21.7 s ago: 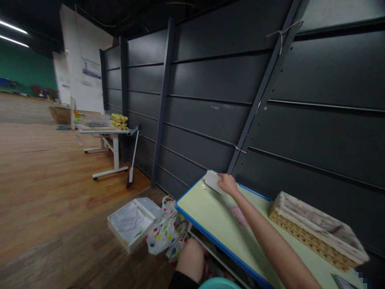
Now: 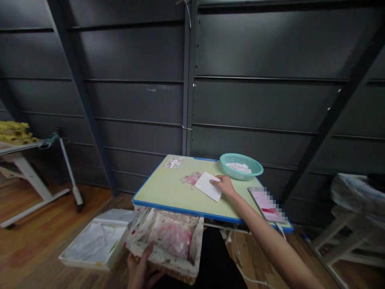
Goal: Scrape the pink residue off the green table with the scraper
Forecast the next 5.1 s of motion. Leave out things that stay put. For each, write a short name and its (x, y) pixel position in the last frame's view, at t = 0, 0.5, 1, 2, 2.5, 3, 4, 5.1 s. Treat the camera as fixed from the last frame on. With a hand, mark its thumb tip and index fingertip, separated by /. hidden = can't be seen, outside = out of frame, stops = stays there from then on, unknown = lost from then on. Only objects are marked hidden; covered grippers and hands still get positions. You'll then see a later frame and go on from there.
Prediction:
white flat scraper card: (209, 185) (194, 184) (183, 197) (211, 186) (202, 187) (190, 183) (195, 186) (192, 189)
right hand: (212, 182)/(211, 182) (197, 181)/(196, 181) (185, 192)/(186, 192) (215, 182)/(214, 183) (206, 182)/(206, 184) (191, 179)/(191, 180) (198, 180)/(197, 181) (196, 184)/(194, 184)

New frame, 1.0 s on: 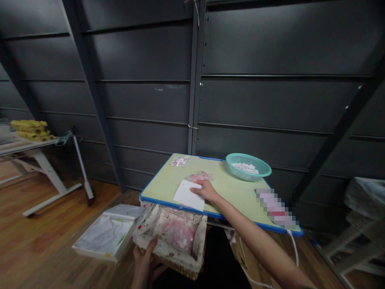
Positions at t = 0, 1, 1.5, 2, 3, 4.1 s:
white flat scraper card: (189, 195) (217, 185) (207, 186) (195, 182) (200, 185) (197, 188)
right hand: (190, 190)/(191, 190) (220, 181)/(219, 182) (212, 181)/(211, 183) (197, 178)/(196, 179) (203, 179)/(202, 179) (202, 182)/(200, 182)

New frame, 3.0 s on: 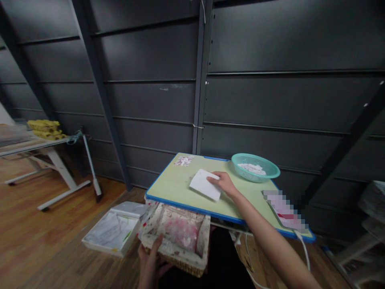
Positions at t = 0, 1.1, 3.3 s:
white flat scraper card: (205, 185) (202, 187) (188, 190)
right hand: (209, 179)/(207, 179) (207, 182)/(205, 182) (190, 185)/(190, 187)

